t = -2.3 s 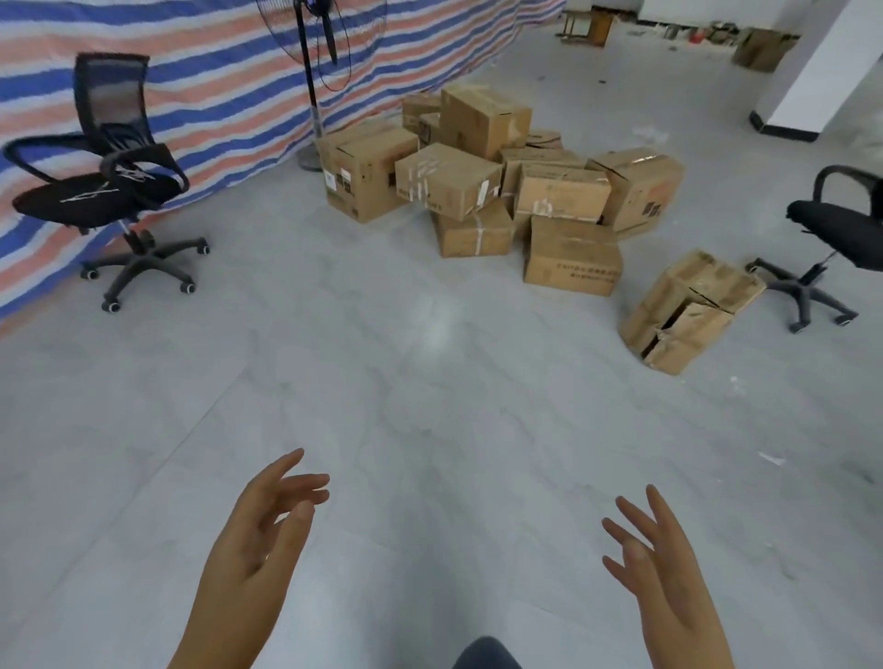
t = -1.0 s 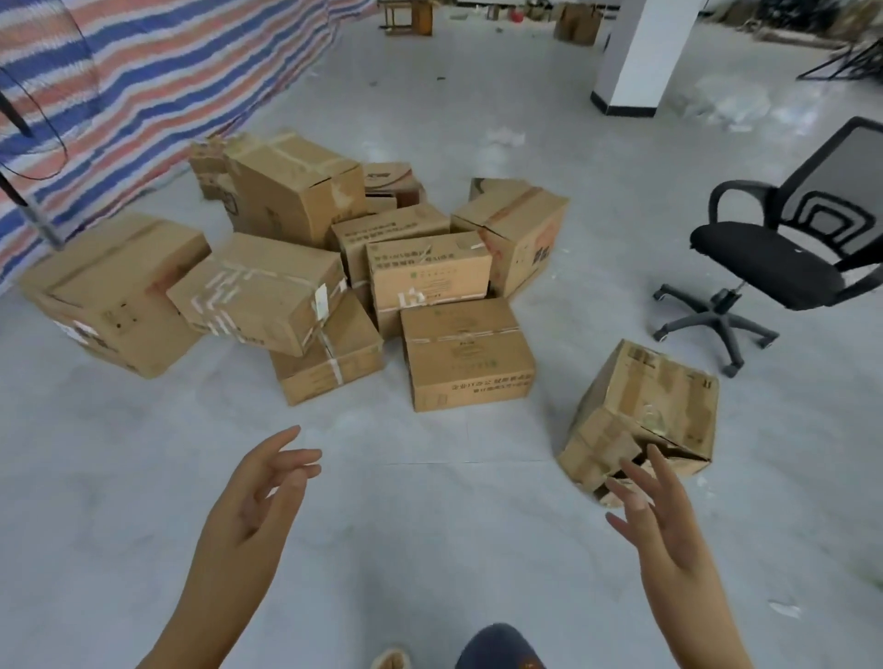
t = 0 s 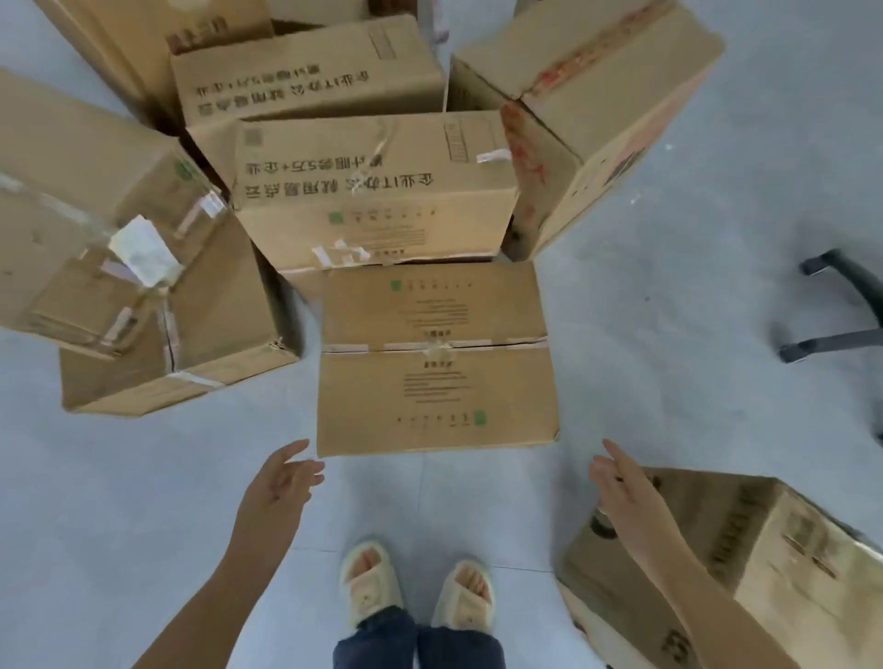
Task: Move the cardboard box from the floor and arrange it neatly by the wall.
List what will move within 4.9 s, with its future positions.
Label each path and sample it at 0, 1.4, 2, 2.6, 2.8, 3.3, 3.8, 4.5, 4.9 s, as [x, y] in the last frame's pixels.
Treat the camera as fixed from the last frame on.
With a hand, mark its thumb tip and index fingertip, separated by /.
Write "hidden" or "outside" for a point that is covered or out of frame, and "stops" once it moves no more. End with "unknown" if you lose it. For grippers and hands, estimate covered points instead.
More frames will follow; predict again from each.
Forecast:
cardboard box with green logo: [436, 359] [379, 439] outside hidden hidden hidden hidden hidden hidden
left hand: [311, 458]/[317, 440] outside/[14, 603] unknown
right hand: [585, 464]/[591, 440] [710, 416]/[685, 404] [652, 482]/[563, 385] unknown

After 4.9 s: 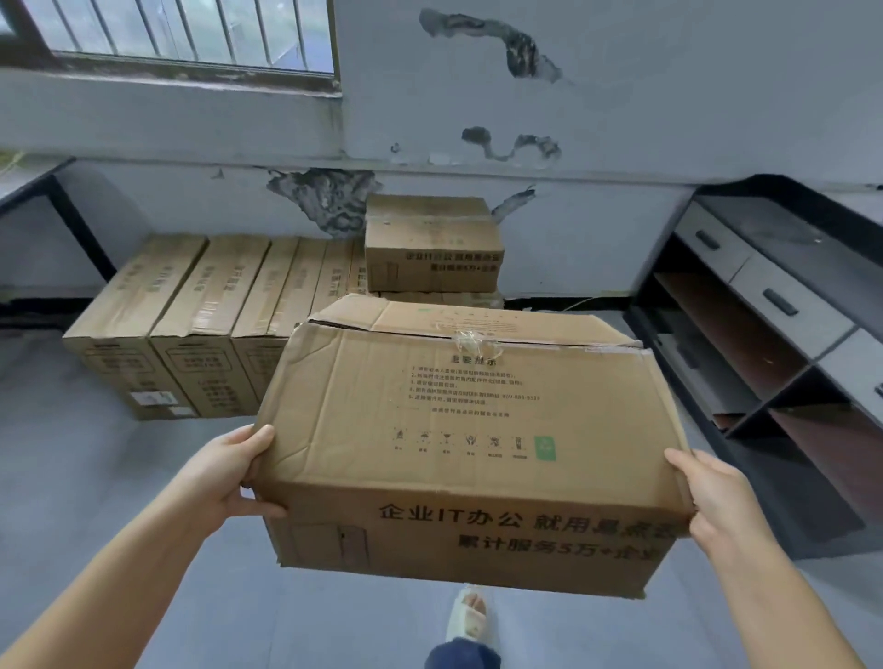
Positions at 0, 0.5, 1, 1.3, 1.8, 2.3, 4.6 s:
cardboard box with green logo: [469, 441] [457, 250] [432, 168] [428, 168] [429, 184] [432, 178] hidden
left hand: [276, 427]/[287, 427] [332, 256]/[340, 258] [339, 161]/[345, 164] [350, 166]/[355, 169] [357, 198]/[354, 211] [363, 195]/[361, 203] [532, 398]/[559, 378]
right hand: [663, 450]/[657, 445] [579, 242]/[575, 239] [525, 168]/[522, 166] [504, 167]/[505, 171] [499, 200]/[506, 215] [501, 191]/[502, 203] outside

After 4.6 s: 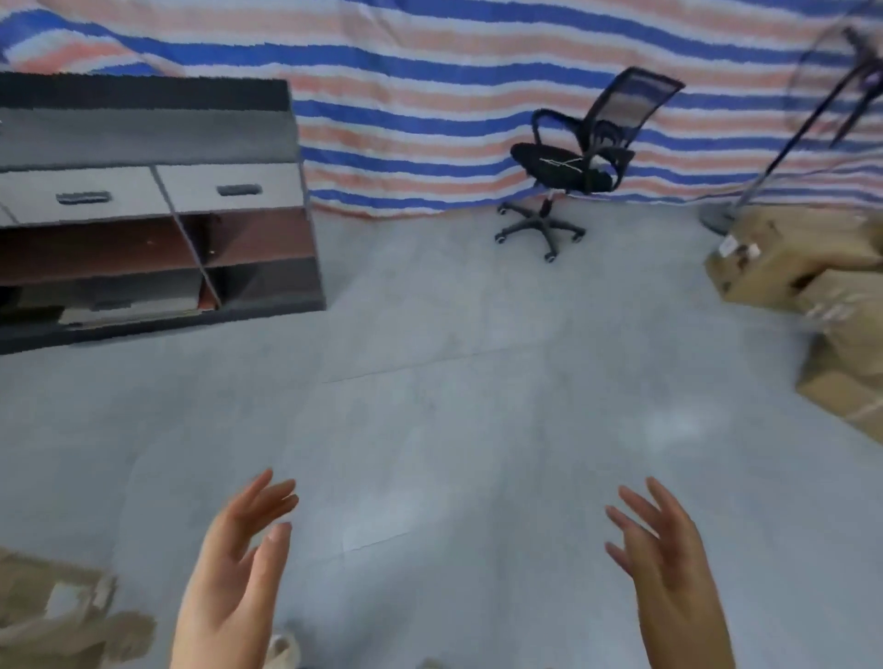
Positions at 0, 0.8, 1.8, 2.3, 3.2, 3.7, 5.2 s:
cardboard box with several white tape strips: [848, 314] [848, 314] [848, 314] [848, 314] [848, 314] [848, 314] outside
left hand: [303, 514]/[289, 473] [711, 297]/[732, 281] outside outside outside outside outside
right hand: [637, 540]/[647, 486] outside outside outside outside outside outside

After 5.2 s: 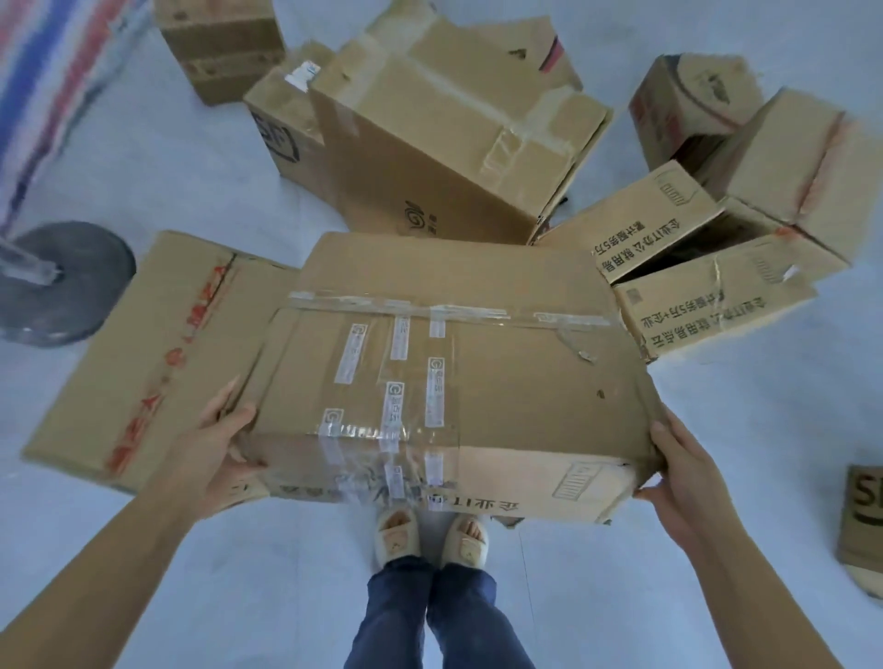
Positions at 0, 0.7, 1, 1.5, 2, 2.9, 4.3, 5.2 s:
cardboard box with several white tape strips: [448, 375] [449, 370] [436, 545] outside hidden hidden hidden hidden
left hand: [249, 405]/[242, 374] outside outside unknown
right hand: [653, 425]/[642, 395] [775, 335]/[774, 294] [791, 370]/[754, 314] outside unknown

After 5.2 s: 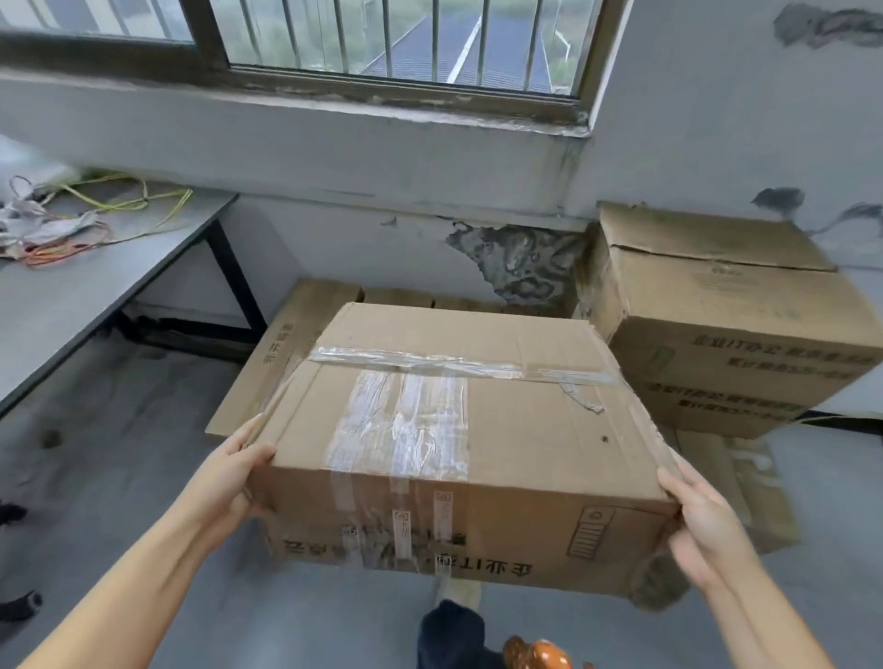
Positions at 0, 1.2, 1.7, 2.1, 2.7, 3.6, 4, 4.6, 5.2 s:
cardboard box with several white tape strips: [462, 444] [485, 366] [490, 333] [490, 339] [490, 339] [490, 339] hidden hidden hidden
left hand: [272, 447]/[275, 407] [385, 350]/[380, 367] [395, 333]/[391, 344] [411, 286]/[416, 282] [440, 281]/[452, 268] [450, 579]/[518, 568] unknown
right hand: [652, 473]/[641, 439] [564, 391]/[566, 413] [556, 363]/[565, 377] [550, 309]/[558, 300] [604, 352]/[629, 324] outside unknown

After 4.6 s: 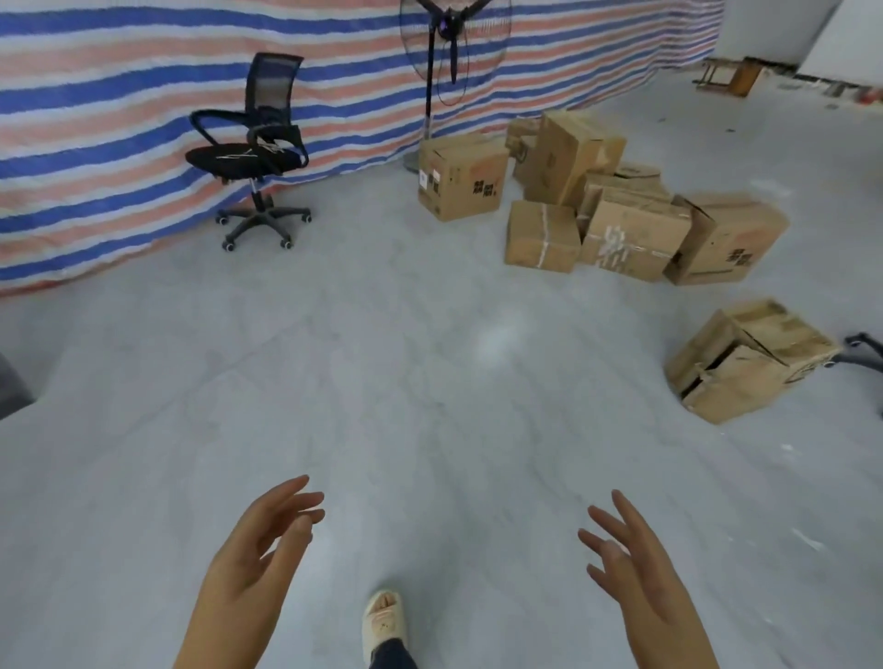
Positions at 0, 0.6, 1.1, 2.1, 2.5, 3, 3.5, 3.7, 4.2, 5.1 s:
cardboard box with single white tape seam: [542, 236] [542, 236] [542, 236] [542, 236] [542, 236] [542, 236] [542, 236] [541, 244] [537, 244] [545, 153]
left hand: [299, 514]/[314, 476] [356, 262]/[366, 243] [419, 161]/[425, 147] [446, 75]/[448, 74] [493, 80]/[497, 75] [535, 97]/[538, 97] [528, 182]/[527, 186] [523, 199]/[521, 199] [522, 196]/[518, 196] [513, 95]/[513, 100]
right hand: [598, 532]/[599, 482] [517, 284]/[522, 271] [530, 158]/[532, 154] [517, 99]/[522, 95] [550, 98]/[556, 94] [561, 124]/[568, 125] [534, 209]/[536, 218] [525, 235]/[526, 246] [534, 233]/[535, 233] [586, 123]/[581, 124]

